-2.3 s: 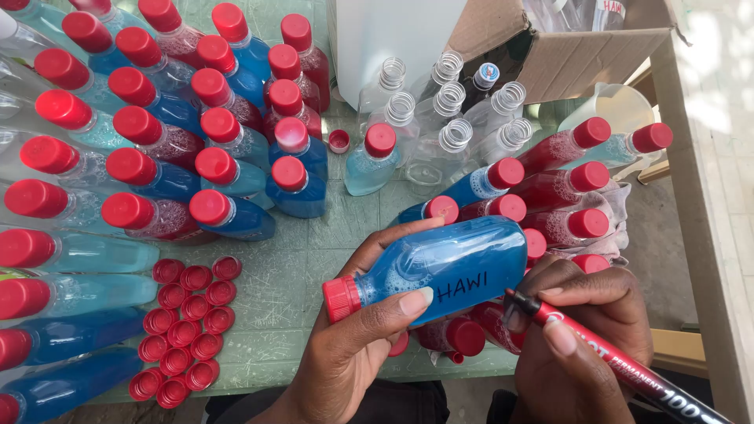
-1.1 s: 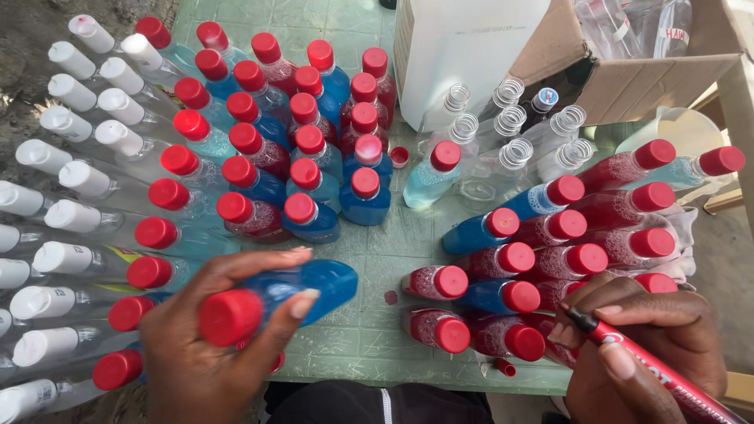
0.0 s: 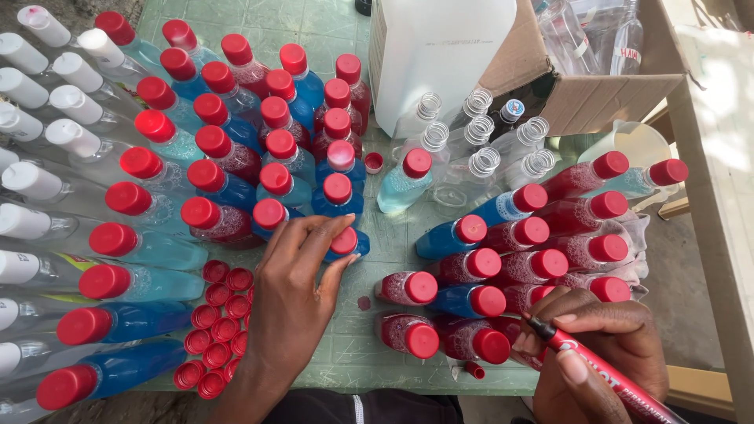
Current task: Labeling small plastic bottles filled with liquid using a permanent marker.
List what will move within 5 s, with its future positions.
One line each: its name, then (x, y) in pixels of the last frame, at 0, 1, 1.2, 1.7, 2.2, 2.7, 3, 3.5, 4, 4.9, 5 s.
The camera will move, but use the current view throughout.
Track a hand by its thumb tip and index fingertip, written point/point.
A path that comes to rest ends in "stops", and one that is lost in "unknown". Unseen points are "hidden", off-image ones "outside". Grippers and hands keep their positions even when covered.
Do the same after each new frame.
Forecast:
blue bottle with red cap: (448, 239) (448, 239) (448, 239) (448, 239) (448, 239) (455, 235) (454, 229) (450, 194) (516, 247) (525, 272) (517, 269)
red and black permanent marker: (603, 371) (579, 366) (577, 344) (575, 339) (547, 337) (546, 325) (543, 324) (545, 321) (622, 337) (634, 343) (642, 349)
left hand: (354, 255)/(350, 215) (335, 245)/(326, 218) (351, 252)/(340, 226) (467, 295)/(458, 245) (500, 242)/(511, 210) (474, 252)/(486, 211) (470, 238)/(478, 218) (454, 196)/(450, 162) (466, 244)/(462, 214) (535, 319)/(517, 248) (533, 313)/(515, 245)
right hand: (565, 357)/(568, 328) (542, 348)/(550, 322) (534, 286)/(552, 267) (540, 272)/(546, 254) (513, 282)/(526, 258) (514, 276)/(525, 254) (510, 274)/(520, 252) (510, 272)/(522, 251) (582, 288)/(631, 257) (596, 290)/(626, 273) (587, 290)/(637, 275)

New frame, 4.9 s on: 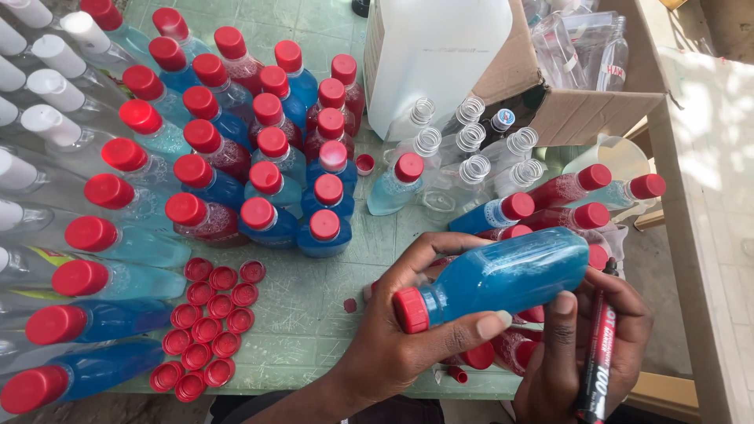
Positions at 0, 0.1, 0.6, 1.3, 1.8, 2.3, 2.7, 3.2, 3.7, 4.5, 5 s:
blue bottle with red cap: (500, 277) (492, 274) (489, 282) (476, 282) (494, 299) (491, 290) (490, 293) (489, 292) stops
red and black permanent marker: (600, 350) (606, 356) (653, 358) (586, 363) (603, 386) (600, 381) (596, 378) (594, 375) (603, 383) (599, 382) (608, 386)
left hand: (501, 324)/(488, 252) (500, 318)/(487, 249) (500, 312)/(484, 264) (487, 302)/(473, 260) (507, 334)/(486, 273) (491, 313)/(486, 268) (498, 327)/(488, 269) (497, 324)/(488, 269) (491, 324)/(484, 269) (491, 328)/(482, 269) (487, 326)/(478, 267)
right hand: (565, 297)/(595, 281) (556, 297)/(605, 283) (711, 413)/(666, 314) (549, 339)/(582, 325) (573, 372)/(590, 361) (562, 354)/(572, 342) (547, 346)/(551, 332) (542, 340)/(548, 328) (544, 352)/(547, 338) (540, 347)/(547, 335) (558, 355)/(555, 338)

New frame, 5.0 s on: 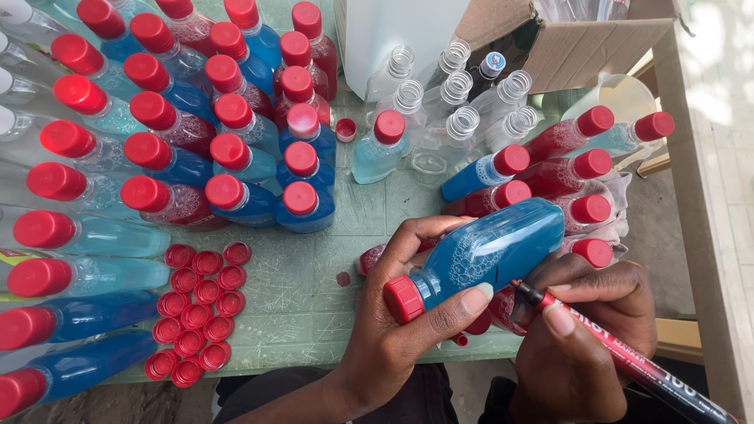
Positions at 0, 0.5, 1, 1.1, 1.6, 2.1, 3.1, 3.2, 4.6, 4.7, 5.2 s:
red and black permanent marker: (619, 352) (629, 352) (609, 329) (608, 334) (608, 328) (591, 308) (590, 307) (590, 307) (580, 314) (579, 311) (580, 317)
left hand: (480, 296)/(469, 231) (479, 289)/(472, 229) (480, 290)/(472, 228) (483, 291)/(474, 231) (486, 287)/(472, 232) (479, 284)/(466, 223) (478, 284)/(465, 223) (478, 284)/(465, 223) (472, 280)/(465, 224) stops
right hand: (561, 321)/(558, 303) (572, 320)/(571, 293) (566, 303)/(568, 283) (564, 302)/(564, 282) (567, 298)/(569, 279) (566, 294)/(562, 284) (564, 294)/(558, 278) (565, 293)/(560, 280) (552, 290)/(551, 275) (548, 289)/(548, 271) (543, 287)/(542, 278)

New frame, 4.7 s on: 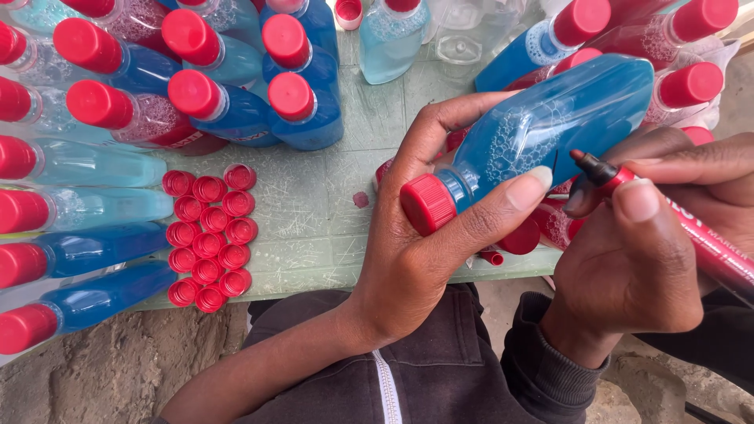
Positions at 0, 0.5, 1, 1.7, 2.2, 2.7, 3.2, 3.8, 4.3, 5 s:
red and black permanent marker: (681, 224) (683, 232) (679, 232) (704, 237) (716, 253) (753, 265) (744, 260) (753, 259) outside outside
left hand: (529, 187)/(517, 104) (529, 185)/(517, 103) (525, 186)/(514, 104) (533, 188)/(521, 104) (533, 189)/(524, 108) (536, 198)/(526, 122) (542, 202)/(533, 113) stops
right hand: (636, 195)/(635, 170) (628, 193)/(623, 182) (630, 206)/(634, 180) (647, 201)/(650, 182) (631, 199)/(639, 183) (673, 208)/(675, 197) (653, 197)/(651, 180) (654, 202)/(651, 184) (648, 205)/(653, 192) (651, 196)/(650, 188)

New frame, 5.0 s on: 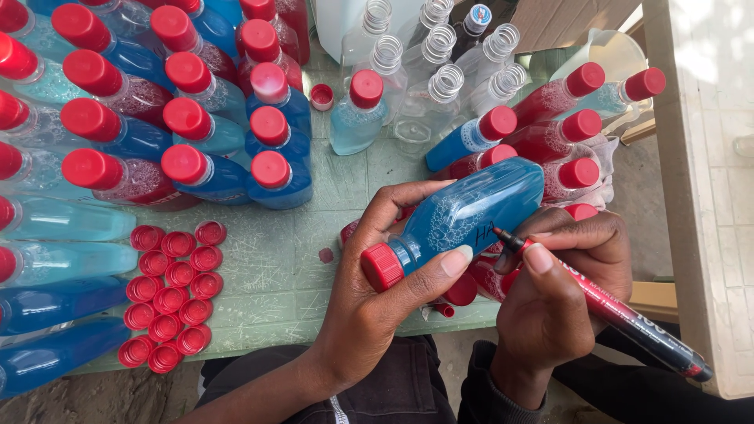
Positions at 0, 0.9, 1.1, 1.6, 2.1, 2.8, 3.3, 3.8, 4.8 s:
red and black permanent marker: (603, 303) (605, 299) (612, 306) (610, 302) (610, 302) (614, 296) (626, 305) (637, 303) (645, 301)
right hand: (537, 256)/(539, 249) (544, 253)/(547, 245) (543, 261)/(547, 255) (547, 254)/(551, 249) (548, 254)/(553, 249) (552, 245)/(556, 245) (569, 262)/(565, 259) (574, 259)/(574, 250) (583, 263)/(574, 255)

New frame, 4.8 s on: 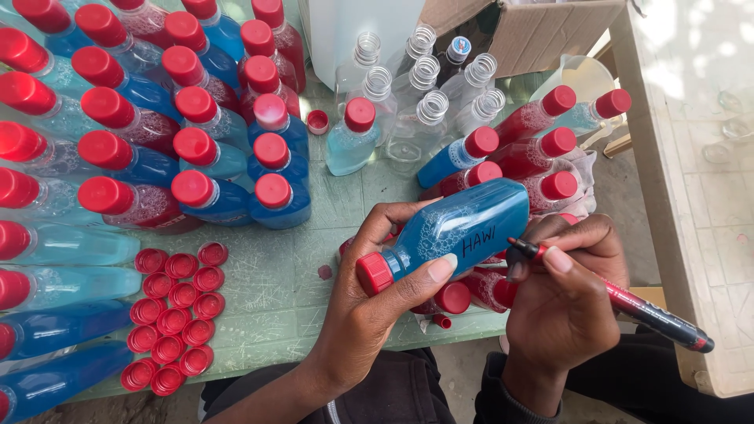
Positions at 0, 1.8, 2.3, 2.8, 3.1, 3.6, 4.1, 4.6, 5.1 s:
blue bottle with red cap: (450, 232) (187, 278) (31, 265) (178, 251) (206, 239) (193, 233) (193, 227) (144, 206) (144, 206)
red and black permanent marker: (613, 294) hidden hidden (558, 225) (546, 245) (547, 260) (562, 274) (741, 251) (668, 239)
left hand: (444, 264)/(442, 218) (227, 287)/(196, 256) (104, 257)/(24, 229) (227, 258)/(179, 221) (248, 244)/(210, 219) (233, 237)/(185, 213) (225, 241)/(146, 207) (4, 238)/(59, 119) (76, 178)/(140, 172)

